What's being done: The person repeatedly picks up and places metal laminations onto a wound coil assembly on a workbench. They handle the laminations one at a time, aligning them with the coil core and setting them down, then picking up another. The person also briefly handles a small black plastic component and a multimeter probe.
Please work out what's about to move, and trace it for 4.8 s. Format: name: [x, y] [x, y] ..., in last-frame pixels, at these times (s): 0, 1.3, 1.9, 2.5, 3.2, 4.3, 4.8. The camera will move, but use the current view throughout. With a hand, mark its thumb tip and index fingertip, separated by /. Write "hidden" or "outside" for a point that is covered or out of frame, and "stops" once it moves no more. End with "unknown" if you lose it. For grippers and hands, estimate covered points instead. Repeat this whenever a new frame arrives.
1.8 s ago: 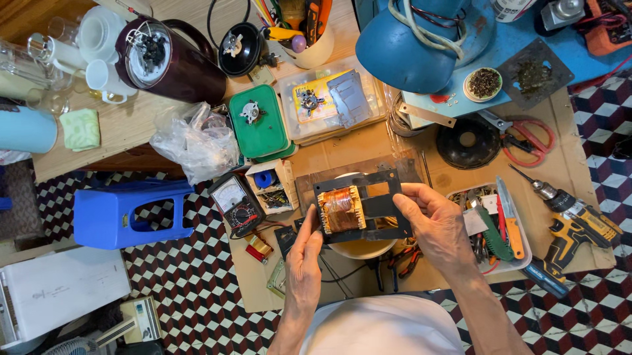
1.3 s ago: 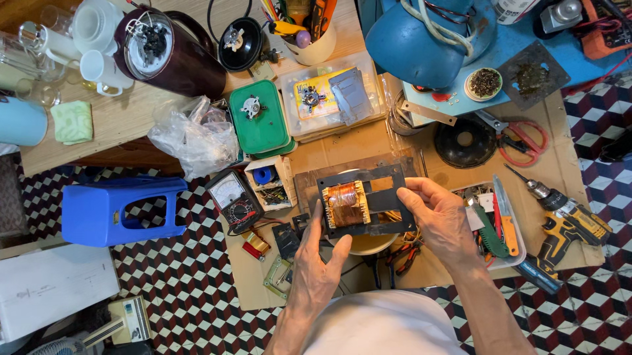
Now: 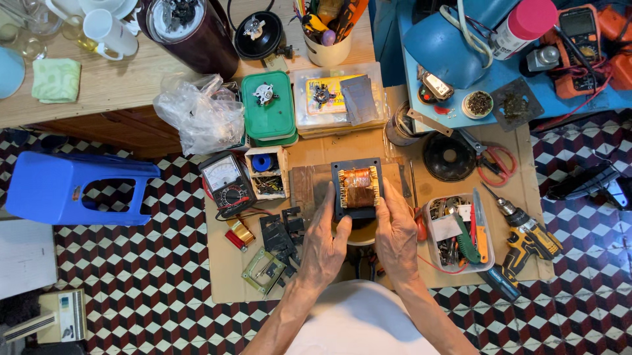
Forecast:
stack of dark steel laminations: [359, 99] [360, 105] [356, 97] [356, 97] [352, 94] [354, 80] [346, 92]
left hand: [347, 218]/[327, 182] [297, 265]/[258, 251] [312, 255]/[274, 234] [320, 254]/[282, 231] [294, 289]/[254, 275] [284, 287]/[254, 275] [258, 288]/[237, 271]
right hand: [380, 200]/[382, 179] [362, 112]/[377, 100] [376, 108]/[380, 104] [430, 125]/[430, 121] [346, 115]/[372, 91] [362, 93]/[372, 79] [364, 106]/[374, 98]

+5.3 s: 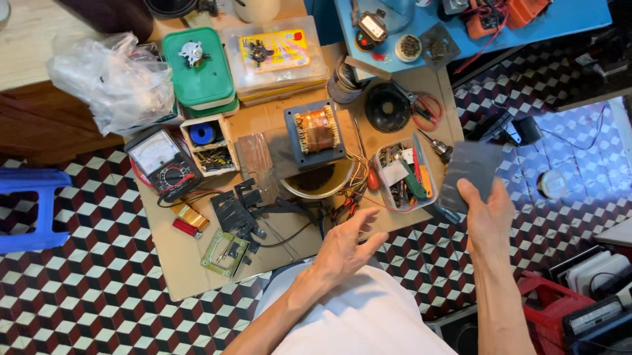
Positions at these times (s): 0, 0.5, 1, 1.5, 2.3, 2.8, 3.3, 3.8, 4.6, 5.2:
stack of dark steel laminations: [470, 175] [396, 185] [392, 171] [372, 165] [382, 167] [406, 166] [396, 170] stops
E-shaped steel lamination: hidden hidden hidden hidden hidden [392, 204] [386, 228] [371, 224] [300, 193] [298, 142]
E-shaped steel lamination: hidden hidden hidden hidden hidden [419, 175] [397, 206] [405, 216] [396, 216] [420, 201]
left hand: [386, 237]/[377, 208] [373, 222]/[359, 209] [368, 229]/[351, 219] [366, 232]/[350, 224] [383, 209]/[366, 198] [372, 199]/[383, 189] [392, 236]/[385, 211] [350, 219]/[355, 216] [284, 201]/[286, 188] [277, 140]/[273, 128]
right hand: [462, 180]/[469, 168] [400, 190]/[395, 184] [401, 177]/[394, 174] [378, 169]/[374, 167] [404, 169]/[401, 171] [438, 177]/[430, 176] [422, 196]/[403, 197] [413, 218]/[408, 222] [404, 227]/[402, 212] [435, 211]/[446, 183]

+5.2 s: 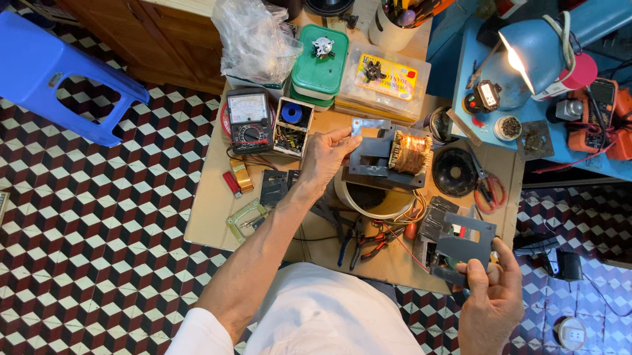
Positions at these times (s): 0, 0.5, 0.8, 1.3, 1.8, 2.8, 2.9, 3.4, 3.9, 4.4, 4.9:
E-shaped steel lamination: [373, 150] [381, 151] [383, 153] [397, 154] hidden hidden hidden hidden hidden hidden hidden
E-shaped steel lamination: [464, 249] [458, 248] [473, 212] [458, 158] [435, 158] [415, 156] [414, 156] [409, 155] hidden hidden hidden
left hand: [358, 139]/[357, 129] [369, 139]/[368, 128] [371, 142]/[372, 133] [379, 164]/[375, 141] [393, 177]/[385, 144] [394, 177]/[383, 136] [395, 176]/[384, 135] [387, 181]/[387, 135] [363, 169]/[357, 133] [366, 222]/[360, 188] [445, 229]/[436, 221]
right hand: [477, 265]/[497, 244] [471, 261]/[487, 241] [486, 227]/[509, 204] [474, 170]/[478, 153] [453, 167]/[454, 157] [438, 169]/[435, 162] [437, 170]/[435, 160] [429, 168]/[431, 154] [456, 220]/[465, 221] [437, 226]/[442, 228] [477, 245]/[481, 246]

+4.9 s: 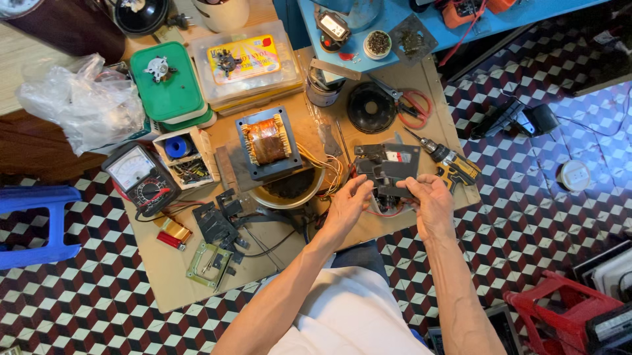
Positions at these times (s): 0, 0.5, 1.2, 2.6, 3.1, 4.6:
E-shaped steel lamination: [397, 170] [370, 204] [331, 245] [231, 215] [234, 213] [248, 167]
E-shaped steel lamination: hidden hidden [392, 165] [350, 152] [295, 226] [385, 148]
left hand: [370, 183]/[366, 175] [373, 192]/[377, 195] [332, 232]/[333, 218] [207, 206]/[211, 194] [213, 211]/[221, 202] [225, 174]/[236, 170]
right hand: [410, 181]/[416, 178] [399, 199]/[392, 199] [388, 177]/[410, 165] [365, 146]/[362, 144] [317, 227]/[305, 221] [400, 141]/[396, 142]

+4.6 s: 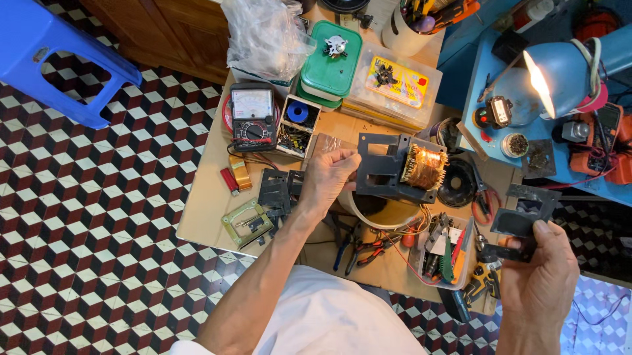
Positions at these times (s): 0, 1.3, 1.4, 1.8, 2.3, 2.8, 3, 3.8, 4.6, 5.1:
stack of dark steel laminations: [435, 226] [435, 226] [435, 226] [435, 226] [435, 226] [435, 226] [435, 226] [435, 226] [436, 231] [455, 248]
E-shaped steel lamination: [379, 165] [393, 160] [395, 160] [413, 167] hidden hidden hidden hidden hidden hidden
E-shaped steel lamination: [521, 223] [481, 200] [478, 195] [462, 182] [452, 177] [442, 175] [442, 174] [410, 157] hidden hidden
left hand: [357, 158]/[363, 160] [377, 147]/[380, 149] [379, 148]/[381, 150] [395, 157]/[392, 151] [395, 181]/[392, 144] [395, 180]/[391, 146] [394, 177]/[391, 146] [403, 180]/[387, 141] [388, 235]/[378, 202] [446, 254]/[442, 243]
right hand: [543, 226]/[536, 225] [502, 201]/[500, 197] [500, 197]/[497, 192] [482, 188]/[480, 178] [472, 181]/[476, 170] [462, 179]/[464, 168] [462, 178]/[465, 166] [432, 179]/[429, 164] [432, 233]/[432, 237] [459, 260]/[453, 251]

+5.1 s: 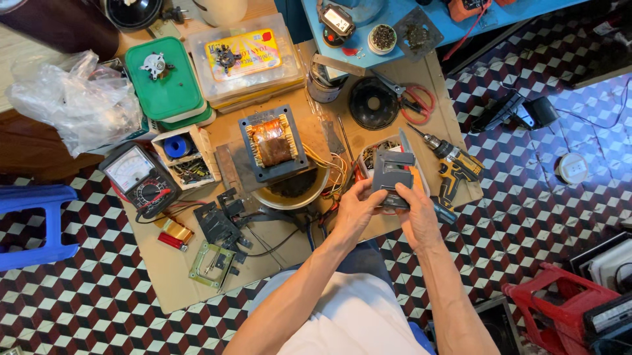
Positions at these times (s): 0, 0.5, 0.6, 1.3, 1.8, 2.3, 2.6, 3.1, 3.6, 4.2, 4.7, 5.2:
stack of dark steel laminations: [393, 177] [373, 166] [373, 165] [400, 175] [354, 204] [357, 205] [378, 195] [412, 179] [376, 199] [373, 202] [381, 184] [374, 187]
E-shaped steel lamination: hidden hidden hidden hidden hidden hidden hidden [333, 203] [327, 188] [229, 188] [249, 158] [248, 154]
left hand: [383, 190]/[381, 179] [357, 173]/[353, 160] [356, 173]/[353, 160] [392, 205]/[381, 182] [329, 195]/[344, 196] [335, 193]/[335, 204] [342, 206]/[348, 185] [301, 199]/[309, 186] [314, 168]/[305, 151] [220, 204]/[227, 198] [229, 156]/[232, 137] [230, 152]/[238, 138]
right hand: [402, 188]/[395, 181] [372, 182]/[369, 179] [375, 178]/[369, 180] [418, 190]/[413, 182] [421, 192]/[413, 182] [393, 188]/[374, 186] [392, 173]/[386, 171] [424, 161]/[418, 156] [386, 178]/[380, 180] [389, 183]/[383, 175] [401, 163]/[395, 161] [391, 166]/[384, 167]

